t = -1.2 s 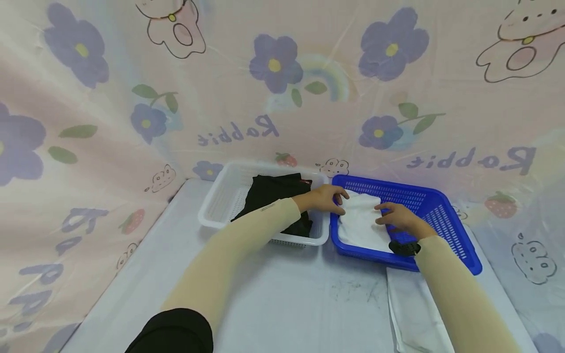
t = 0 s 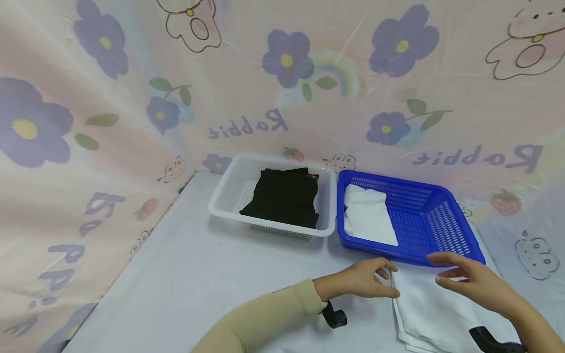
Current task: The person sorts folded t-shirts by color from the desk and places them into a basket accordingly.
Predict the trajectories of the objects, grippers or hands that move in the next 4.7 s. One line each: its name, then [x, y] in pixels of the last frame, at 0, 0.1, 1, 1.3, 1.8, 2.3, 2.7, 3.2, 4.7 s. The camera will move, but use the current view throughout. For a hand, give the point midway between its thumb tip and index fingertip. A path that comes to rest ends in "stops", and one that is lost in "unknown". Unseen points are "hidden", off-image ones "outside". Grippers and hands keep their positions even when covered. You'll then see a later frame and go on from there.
folded white t-shirt: [434, 312] [434, 312] [433, 308] [432, 309] [432, 309] [428, 313] [422, 313] [416, 303] [396, 216]
left hand: [403, 286] [405, 289] [414, 305] [416, 309] [418, 312] [424, 319] [419, 319] [418, 312] [387, 213]
right hand: [434, 270] [442, 279] [451, 305] [446, 303] [445, 304] [440, 306] [435, 305] [425, 296] [414, 206]

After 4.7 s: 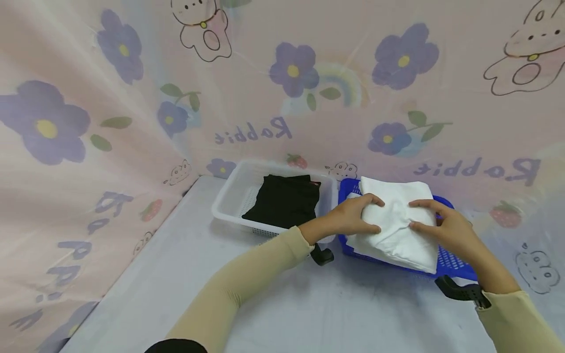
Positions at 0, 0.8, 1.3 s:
folded white t-shirt: [395, 223] [376, 215] [376, 220]
left hand: [387, 220] [367, 212] [365, 217]
right hand: [414, 214] [389, 207] [389, 214]

